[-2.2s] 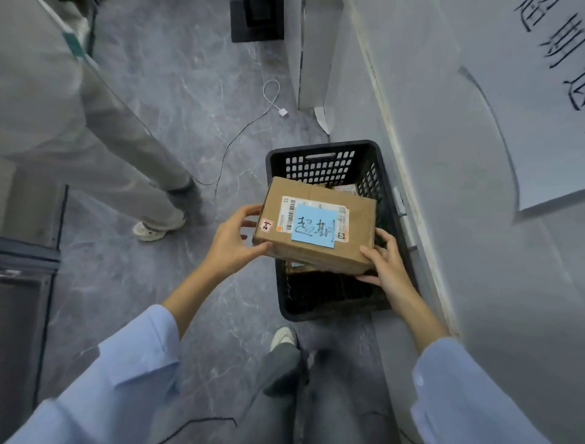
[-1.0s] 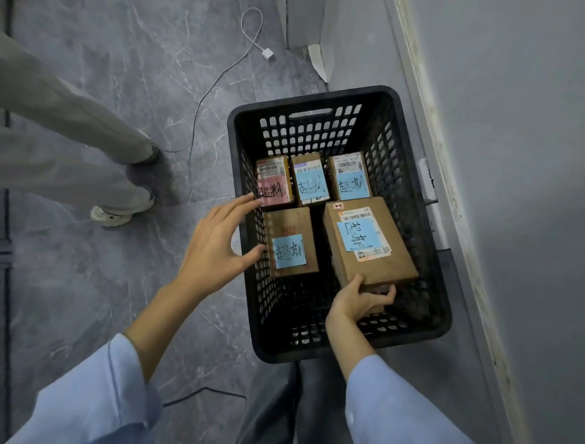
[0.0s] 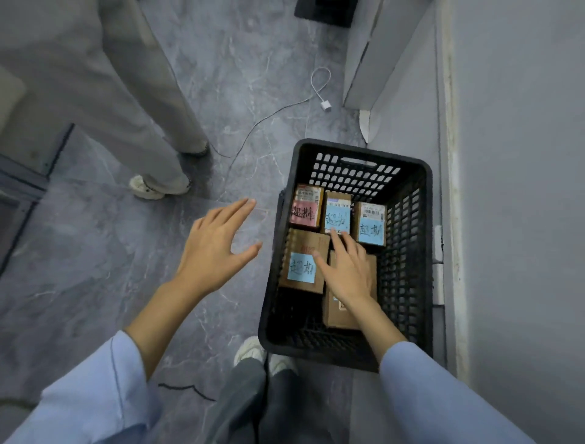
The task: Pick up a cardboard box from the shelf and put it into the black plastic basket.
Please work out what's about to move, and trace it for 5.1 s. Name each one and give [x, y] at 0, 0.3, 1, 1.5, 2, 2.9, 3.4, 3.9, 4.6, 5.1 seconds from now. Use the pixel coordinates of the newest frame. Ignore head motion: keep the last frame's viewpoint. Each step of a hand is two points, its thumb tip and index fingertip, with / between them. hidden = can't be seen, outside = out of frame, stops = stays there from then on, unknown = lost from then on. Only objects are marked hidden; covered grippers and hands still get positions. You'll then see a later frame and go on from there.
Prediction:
left hand: [261, 241]/[253, 199] [150, 246]/[126, 192] unknown
right hand: [316, 249]/[334, 224] [227, 231]/[237, 193] unknown

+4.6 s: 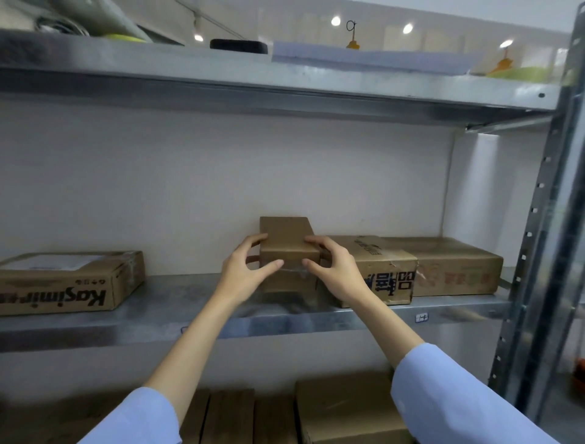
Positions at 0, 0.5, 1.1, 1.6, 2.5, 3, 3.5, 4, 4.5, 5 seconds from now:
small cardboard box with white label and black handwriting: [288, 254] [286, 253] [285, 252] [282, 255] [281, 258] [280, 269] stops
cardboard box with dark Chinese print and blue note: [375, 269] [375, 269] [375, 269] [375, 269] [375, 269] [375, 269] [375, 269] [375, 269] [375, 269] [359, 270]
left hand: [281, 259]/[268, 234] [275, 254]/[266, 238] [278, 276]/[252, 230] [272, 273]/[254, 237] [273, 279]/[251, 251] [271, 282]/[256, 248] [269, 283]/[257, 252] [289, 271]/[274, 238] [351, 269]/[330, 237] [347, 272]/[327, 243]
right hand: [304, 259]/[305, 238] [303, 253]/[303, 241] [301, 271]/[318, 221] [296, 268]/[307, 233] [292, 278]/[306, 246] [290, 274]/[305, 248] [291, 276]/[303, 251] [317, 257]/[327, 230] [394, 270]/[402, 243] [383, 271]/[387, 247]

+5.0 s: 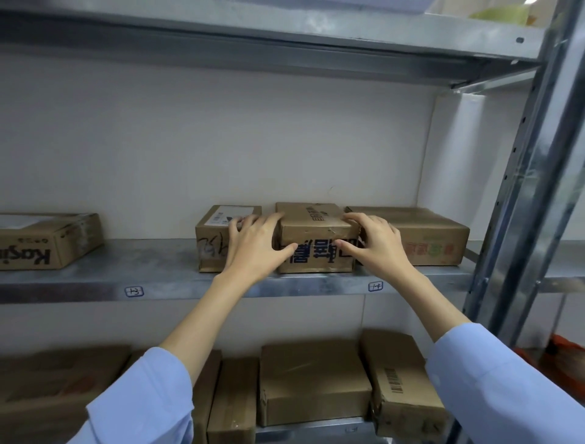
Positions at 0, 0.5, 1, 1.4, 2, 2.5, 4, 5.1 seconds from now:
cardboard box with dark Chinese print and blue note: [315, 237] [317, 233] [317, 203] [316, 194] [323, 192] [328, 196] [332, 197] [304, 191]
left hand: [297, 238]/[281, 208] [301, 233]/[284, 206] [303, 215]/[285, 184] [300, 217]/[281, 180] [308, 223]/[286, 170] [310, 226]/[288, 179] [312, 223]/[289, 184] [263, 208]/[244, 171]
right hand: [337, 238]/[345, 214] [334, 234]/[341, 211] [343, 211]/[349, 197] [342, 212]/[355, 178] [346, 220]/[371, 173] [347, 216]/[370, 185] [343, 225]/[370, 183] [353, 203]/[375, 173]

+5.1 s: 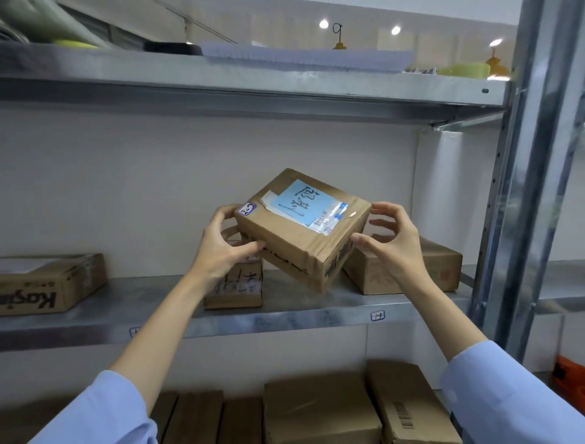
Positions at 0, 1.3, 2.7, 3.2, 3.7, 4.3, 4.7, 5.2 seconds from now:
cardboard box with dark Chinese print and blue note: [304, 227] [293, 220] [286, 210] [289, 207] [285, 209] [300, 224] [307, 247] [334, 371]
left hand: [267, 244]/[247, 210] [250, 265]/[240, 223] [259, 253]/[240, 209] [270, 252]/[242, 213] [267, 254]/[241, 214] [291, 272]/[257, 224] [287, 298]/[259, 251] outside/[273, 355]
right hand: [351, 237]/[369, 208] [315, 251]/[338, 201] [330, 229]/[337, 204] [335, 221]/[334, 203] [333, 224]/[329, 210] [350, 237]/[346, 221] [357, 269]/[351, 247] [390, 439]/[398, 409]

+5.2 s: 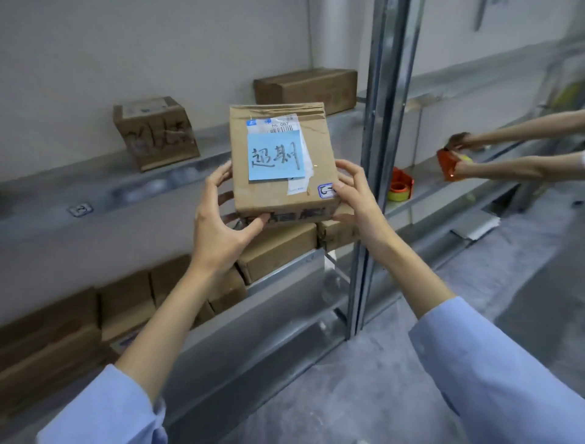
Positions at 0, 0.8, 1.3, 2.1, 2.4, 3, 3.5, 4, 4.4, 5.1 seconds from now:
cardboard box with dark Chinese print and blue note: [282, 162] outside outside outside outside outside outside outside hidden hidden
left hand: [269, 213]/[232, 162] outside/[565, 425] outside outside outside outside outside outside outside [315, 426]/[245, 347]
right hand: [329, 181]/[331, 164] outside unknown

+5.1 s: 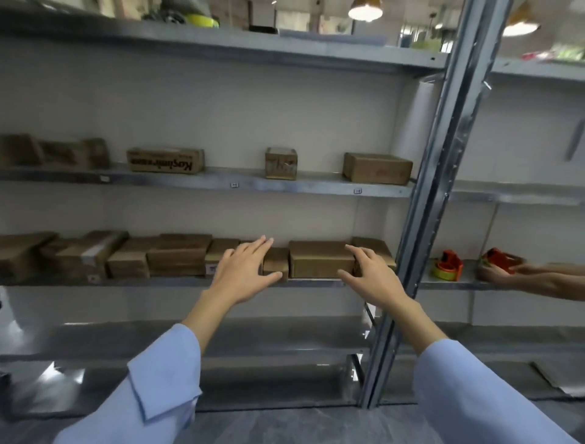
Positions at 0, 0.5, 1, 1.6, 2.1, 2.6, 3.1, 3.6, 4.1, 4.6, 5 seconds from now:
wide cardboard box with red and green print: [377, 168] [377, 168] [377, 168] [377, 168] [367, 166] [367, 167] [368, 155] [370, 150] [369, 152] [372, 150] [372, 158]
left hand: [282, 269]/[272, 233] [315, 203]/[308, 178] [341, 178]/[334, 158] [359, 170]/[353, 152] [351, 169]/[347, 156] [350, 169]/[343, 154] [350, 161]/[342, 153] [352, 167]/[342, 141] [353, 164]/[341, 139] [353, 160]/[342, 142] [352, 164]/[343, 146]
right hand: [339, 268]/[348, 241] [360, 204]/[369, 187] [379, 175]/[386, 158] [390, 173]/[397, 158] [384, 174]/[388, 159] [384, 172]/[390, 158] [388, 159]/[394, 155] [384, 168]/[397, 142] [385, 160]/[397, 143] [387, 157]/[404, 142] [388, 161]/[399, 147]

